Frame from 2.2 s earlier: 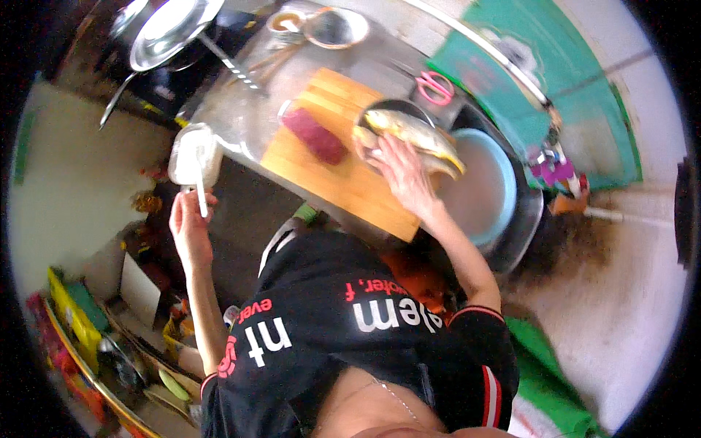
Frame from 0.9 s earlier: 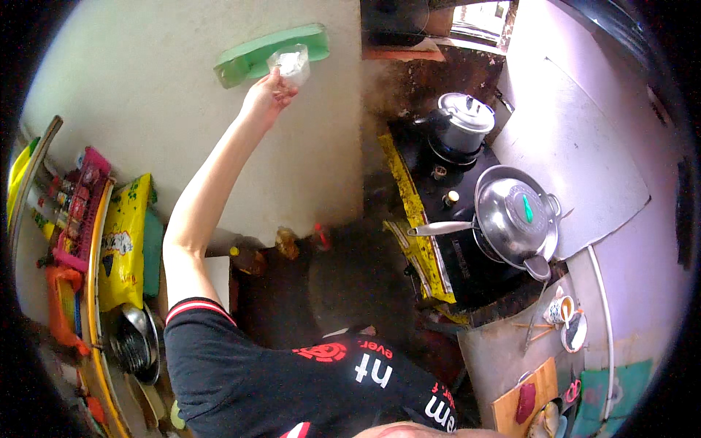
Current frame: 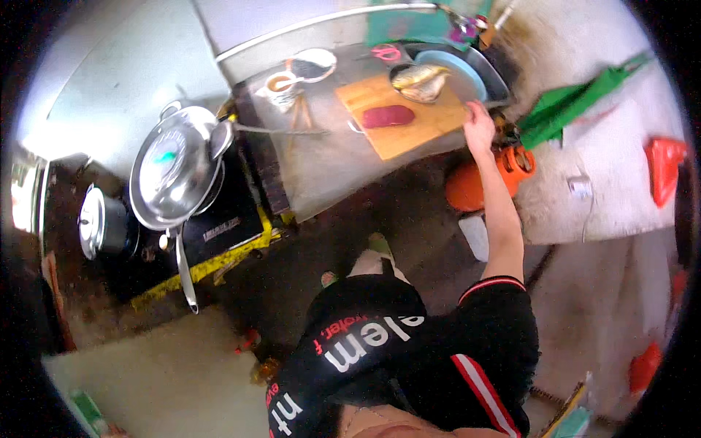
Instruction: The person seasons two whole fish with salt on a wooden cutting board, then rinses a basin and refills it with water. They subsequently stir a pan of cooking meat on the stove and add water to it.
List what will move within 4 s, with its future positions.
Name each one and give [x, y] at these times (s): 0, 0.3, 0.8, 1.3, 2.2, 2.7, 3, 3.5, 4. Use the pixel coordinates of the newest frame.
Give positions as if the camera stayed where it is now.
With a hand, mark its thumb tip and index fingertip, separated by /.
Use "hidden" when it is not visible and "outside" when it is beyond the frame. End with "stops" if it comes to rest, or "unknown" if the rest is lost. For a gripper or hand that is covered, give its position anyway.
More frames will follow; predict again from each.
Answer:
metal bowl with two fish: [416, 82] [416, 82] [418, 80] [416, 79] [385, 85] stops
left hand: [240, 352]/[245, 348] [262, 354]/[266, 353] [295, 293]/[297, 295] [367, 87]/[363, 92] [361, 79]/[360, 84] [440, 94]/[437, 92] [434, 82]/[435, 84] [445, 77]/[436, 84] [442, 85]/[443, 85]
right hand: [469, 112]/[468, 103] [465, 114]/[464, 111] [410, 102]/[414, 100] [435, 98]/[439, 106] [448, 86]/[447, 88] [442, 89]/[439, 83] [444, 70]/[444, 72] [443, 87]/[441, 86] [452, 74]/[448, 76]

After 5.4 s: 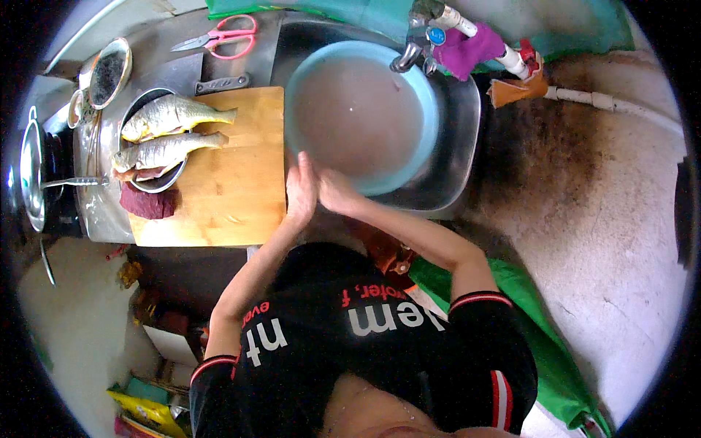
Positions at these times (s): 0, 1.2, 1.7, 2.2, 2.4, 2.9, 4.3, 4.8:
light blue plastic basin: [360, 118] [360, 118] [360, 118] [360, 118] [360, 118] [360, 118] [364, 121] [375, 123]
left hand: [301, 153]/[307, 162] [296, 154]/[288, 151] [305, 155]/[288, 148] [300, 155]/[291, 152] [302, 153]/[309, 166] [323, 154]/[315, 152] [313, 168]/[306, 163] [327, 178]/[311, 174]
right hand: [309, 176]/[313, 180] [295, 125]/[284, 99] [415, 94]/[405, 79] [367, 201]/[368, 194] [312, 176]/[314, 175] [366, 124]/[353, 109] [426, 78]/[427, 92] [448, 77]/[442, 82]

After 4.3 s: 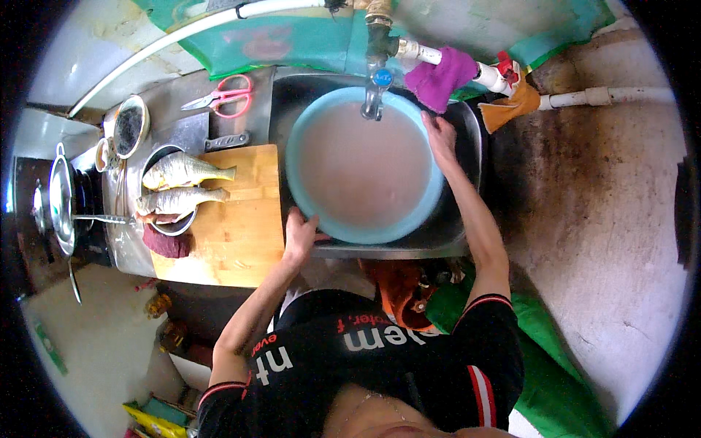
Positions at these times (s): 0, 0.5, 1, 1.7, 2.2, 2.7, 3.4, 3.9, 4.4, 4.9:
light blue plastic basin: [365, 165] [371, 168] [377, 184] [364, 263] [369, 369] [382, 422] [456, 421] [521, 386] [569, 333] [603, 265]
left hand: [318, 214]/[312, 209] [325, 225]/[312, 220] [319, 247]/[308, 231] [277, 263]/[286, 242] [334, 346]/[341, 339] [383, 411]/[387, 406] [461, 414]/[463, 410] [522, 379]/[523, 379] [564, 331]/[564, 330] [598, 275]/[597, 270]
right hand: [424, 114]/[429, 127] [442, 109]/[439, 116] [465, 125]/[456, 132] [459, 276]/[446, 277] [403, 396]/[394, 387] [388, 437]/[381, 433] [456, 430]/[451, 430] [527, 392]/[520, 392] [580, 334]/[575, 336] [616, 255]/[613, 257]

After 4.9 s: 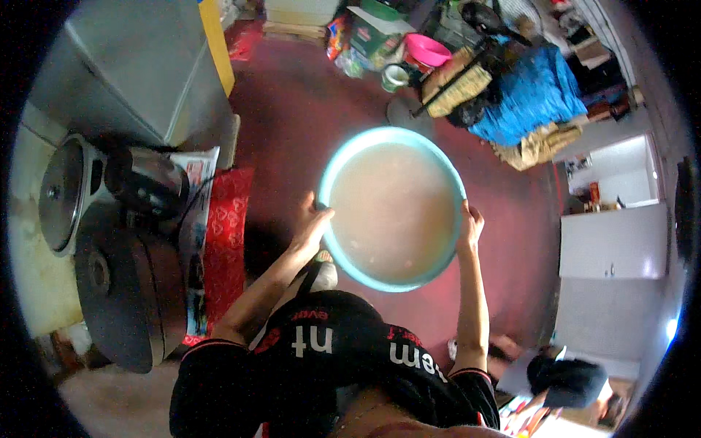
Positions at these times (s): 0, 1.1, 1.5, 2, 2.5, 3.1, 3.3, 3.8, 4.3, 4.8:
light blue plastic basin: [391, 208] outside outside outside outside [111, 17] [106, 23] [109, 39] [114, 46] [114, 43]
left hand: [332, 209]/[329, 199] outside outside outside [134, 7]/[131, 10] [103, 26]/[102, 28] [99, 32]/[98, 34] [104, 48]/[103, 50] stops
right hand: [465, 200]/[460, 209] outside outside outside outside [117, 8]/[120, 9] [113, 13]/[116, 13] [114, 30]/[117, 29] [119, 40]/[122, 38] [118, 40]/[122, 38]

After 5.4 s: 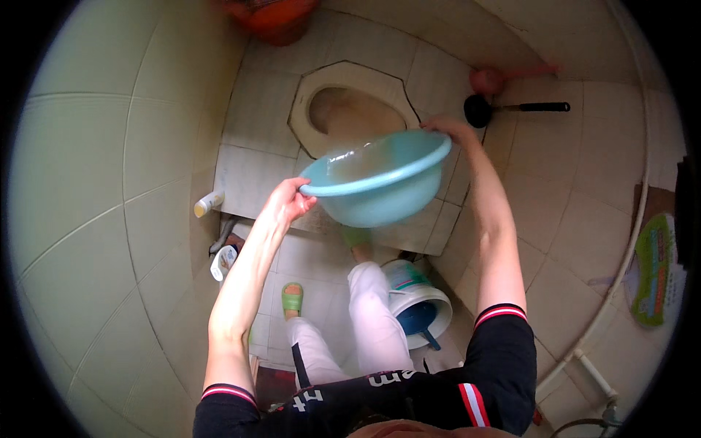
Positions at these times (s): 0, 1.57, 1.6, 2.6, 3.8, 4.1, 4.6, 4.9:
light blue plastic basin: [375, 177] [237, 420] [242, 426] outside [179, 430] [160, 423] [119, 396] [100, 378]
left hand: [303, 182]/[309, 184] outside/[246, 436] outside outside [189, 436]/[190, 436] [168, 429]/[169, 430] [123, 406]/[124, 406] [102, 390]/[101, 388]
right hand: [420, 125]/[416, 126] [233, 398]/[234, 392] [232, 404]/[234, 397] outside [162, 410]/[164, 409] [141, 407]/[144, 404] [116, 385]/[115, 382] [100, 366]/[100, 363]

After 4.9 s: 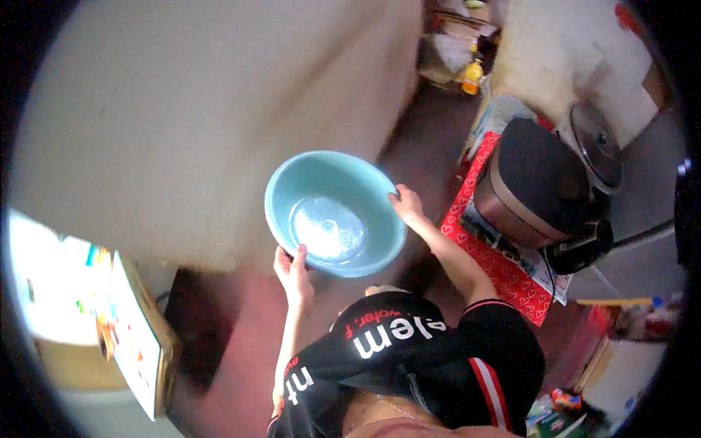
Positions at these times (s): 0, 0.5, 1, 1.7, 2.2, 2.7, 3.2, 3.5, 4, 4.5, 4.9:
light blue plastic basin: [335, 214] [388, 84] [433, 36] [540, 47] [604, 83] [632, 129] [627, 148] [629, 145] [628, 147] stops
faucet handle with blue cap: hidden hidden hidden hidden [650, 113] [655, 128] [656, 134] stops
left hand: [302, 244]/[298, 238] [352, 78]/[351, 75] [411, 21]/[410, 20] [527, 22]/[527, 23] [594, 58]/[595, 61] [625, 120]/[626, 123] [621, 133]/[618, 136] [625, 130]/[622, 132] [626, 134]/[623, 134] [624, 129]/[621, 132] [627, 135]/[625, 136]
right hand: [390, 195]/[396, 190] [439, 98]/[445, 102] [468, 57]/[469, 63] [551, 82]/[552, 86] [616, 115]/[616, 121] [653, 140]/[655, 151] [645, 155]/[645, 156] [640, 150]/[638, 148] [614, 127]/[614, 134] [618, 161]/[623, 166] [607, 134]/[606, 137]

